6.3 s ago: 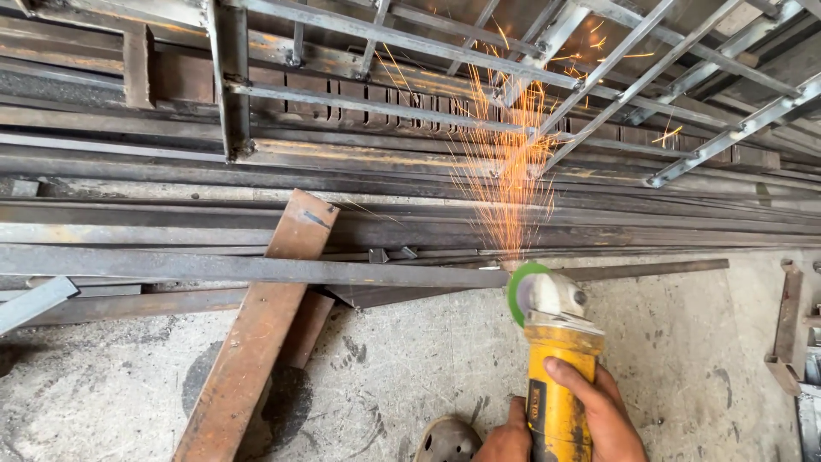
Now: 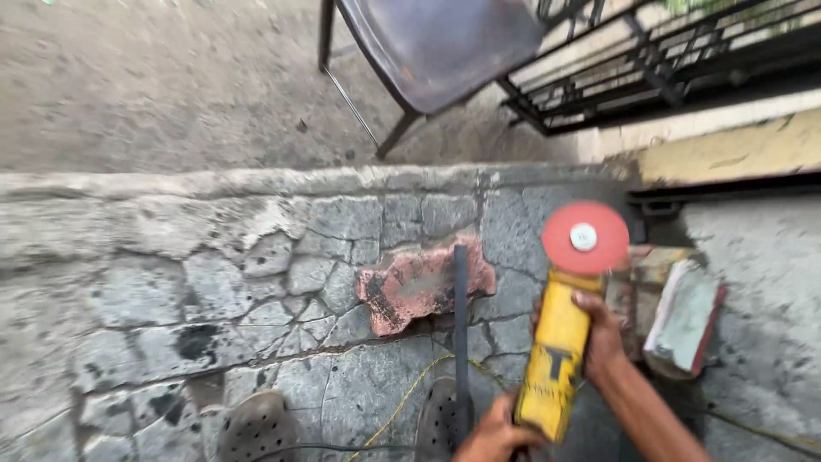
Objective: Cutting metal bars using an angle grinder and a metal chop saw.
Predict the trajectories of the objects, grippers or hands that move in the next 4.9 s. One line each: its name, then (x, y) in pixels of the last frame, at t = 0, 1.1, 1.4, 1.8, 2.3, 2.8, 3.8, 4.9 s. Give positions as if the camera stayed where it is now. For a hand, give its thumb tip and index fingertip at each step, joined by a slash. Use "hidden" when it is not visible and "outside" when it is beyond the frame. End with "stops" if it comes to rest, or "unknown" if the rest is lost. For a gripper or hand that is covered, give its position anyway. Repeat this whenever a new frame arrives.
yellow angle grinder: (564, 327) (537, 301) (535, 305) (518, 301) (514, 304) (512, 303) (562, 300) (546, 305)
dark flat metal bar: (462, 340) (462, 340) (462, 340) (462, 340) (462, 340) (462, 340) (462, 340) (468, 319)
left hand: (539, 427)/(539, 403) (552, 381)/(526, 325) (533, 376)/(536, 325) (539, 366)/(514, 320) (542, 367)/(516, 320) (541, 364)/(516, 318) (548, 395)/(525, 369) (524, 403)/(517, 403)
right hand: (579, 301)/(549, 293) (520, 302)/(527, 288) (531, 299)/(523, 286) (499, 302)/(507, 286) (495, 305)/(504, 286) (492, 303)/(503, 286) (539, 300)/(541, 280) (525, 309)/(533, 290)

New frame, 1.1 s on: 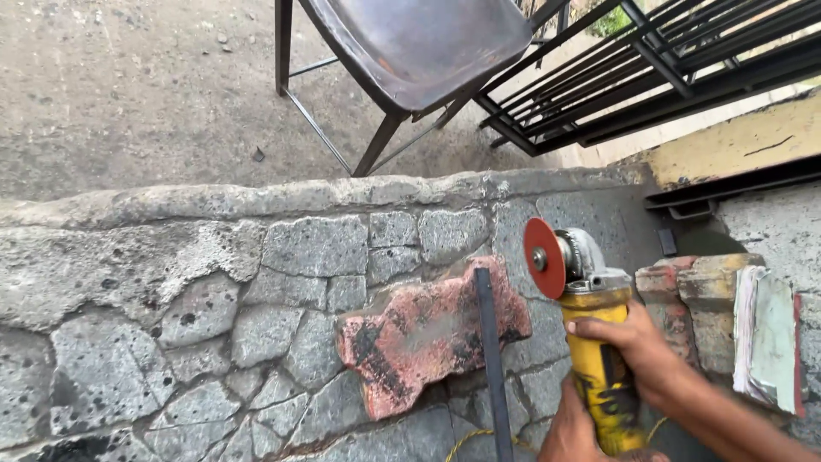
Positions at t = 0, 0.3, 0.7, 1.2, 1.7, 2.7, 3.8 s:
yellow angle grinder: (595, 327) (595, 332) (572, 329) (568, 334) (565, 332) (635, 321) (609, 332)
left hand: (651, 449)/(579, 365) (619, 445)/(595, 363) (630, 428)/(569, 357) (638, 428)/(573, 357) (635, 424)/(573, 355) outside/(594, 431) outside
right hand: (574, 330)/(573, 311) (594, 323)/(568, 308) (545, 333)/(545, 310) (542, 338)/(544, 311) (535, 336)/(541, 311) (605, 323)/(594, 296) (582, 340)/(582, 312)

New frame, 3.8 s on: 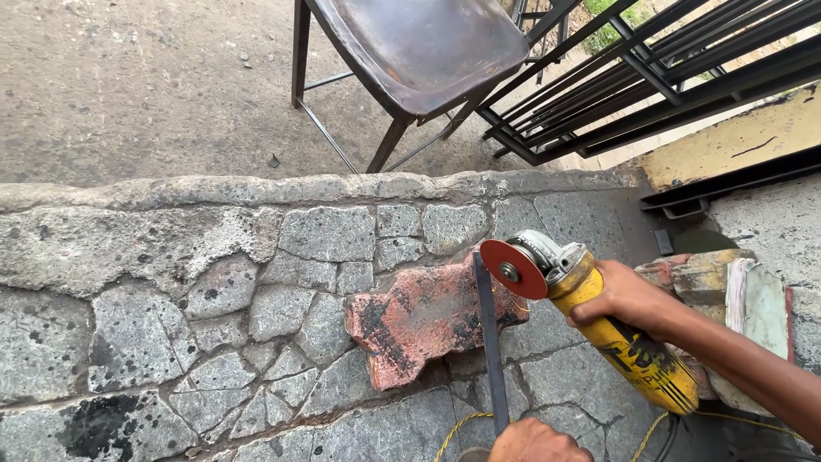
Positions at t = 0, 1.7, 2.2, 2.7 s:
yellow angle grinder: (597, 312) (586, 295) (579, 291) (580, 288)
left hand: outside (511, 428)/(515, 434) (510, 430)/(514, 435) (515, 425)/(520, 435)
right hand: (571, 318)/(572, 296) (563, 304)/(561, 279) (560, 302)/(562, 274) (561, 297)/(562, 269)

